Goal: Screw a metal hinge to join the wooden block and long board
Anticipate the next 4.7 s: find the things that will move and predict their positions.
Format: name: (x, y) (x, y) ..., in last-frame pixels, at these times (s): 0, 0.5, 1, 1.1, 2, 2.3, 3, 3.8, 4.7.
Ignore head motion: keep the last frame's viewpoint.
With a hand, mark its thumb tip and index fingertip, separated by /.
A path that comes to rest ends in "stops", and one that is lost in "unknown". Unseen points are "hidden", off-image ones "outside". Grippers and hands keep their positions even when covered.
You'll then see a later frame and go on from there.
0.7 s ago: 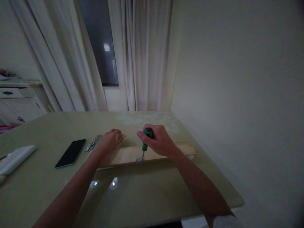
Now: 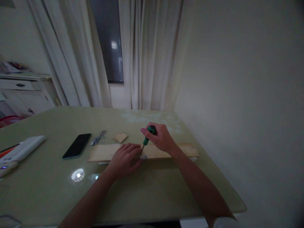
right hand: (141, 129)/(148, 137) (140, 130)/(148, 138) (138, 133)/(145, 135) (138, 134)/(144, 133) (139, 134)/(143, 134) (139, 134)/(140, 132) (140, 134)/(135, 127) (140, 135)/(138, 130) (139, 133)/(139, 132)

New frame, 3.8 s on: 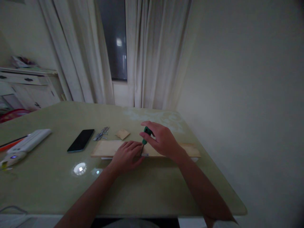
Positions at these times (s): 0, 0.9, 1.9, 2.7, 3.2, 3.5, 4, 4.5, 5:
green-handled screwdriver: (144, 141) (144, 141) (147, 141) (145, 140) (144, 141) (148, 138) (147, 139) (151, 139) (152, 141)
right hand: (143, 132)/(140, 127) (142, 131)/(141, 130) (143, 130)/(148, 131) (140, 131)/(143, 131) (143, 132)/(141, 130) (146, 125)/(150, 128) (146, 127)/(148, 127) (150, 128)/(150, 127) (150, 131)/(149, 130)

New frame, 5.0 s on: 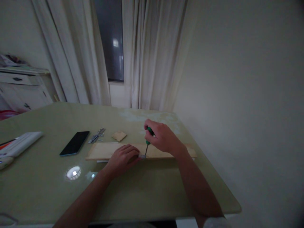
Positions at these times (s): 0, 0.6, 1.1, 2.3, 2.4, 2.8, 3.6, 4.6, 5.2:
right hand: (147, 132)/(146, 132) (149, 132)/(148, 131) (146, 134)/(145, 133) (138, 138)/(137, 135) (141, 132)/(145, 132) (140, 133)/(145, 134) (145, 131)/(143, 130) (143, 132)/(149, 132) (149, 128)/(151, 129)

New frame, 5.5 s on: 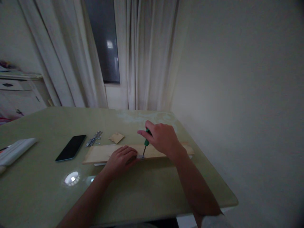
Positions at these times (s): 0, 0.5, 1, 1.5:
right hand: (142, 131)/(147, 131) (147, 129)/(151, 132) (145, 132)/(147, 132) (139, 135)/(141, 135)

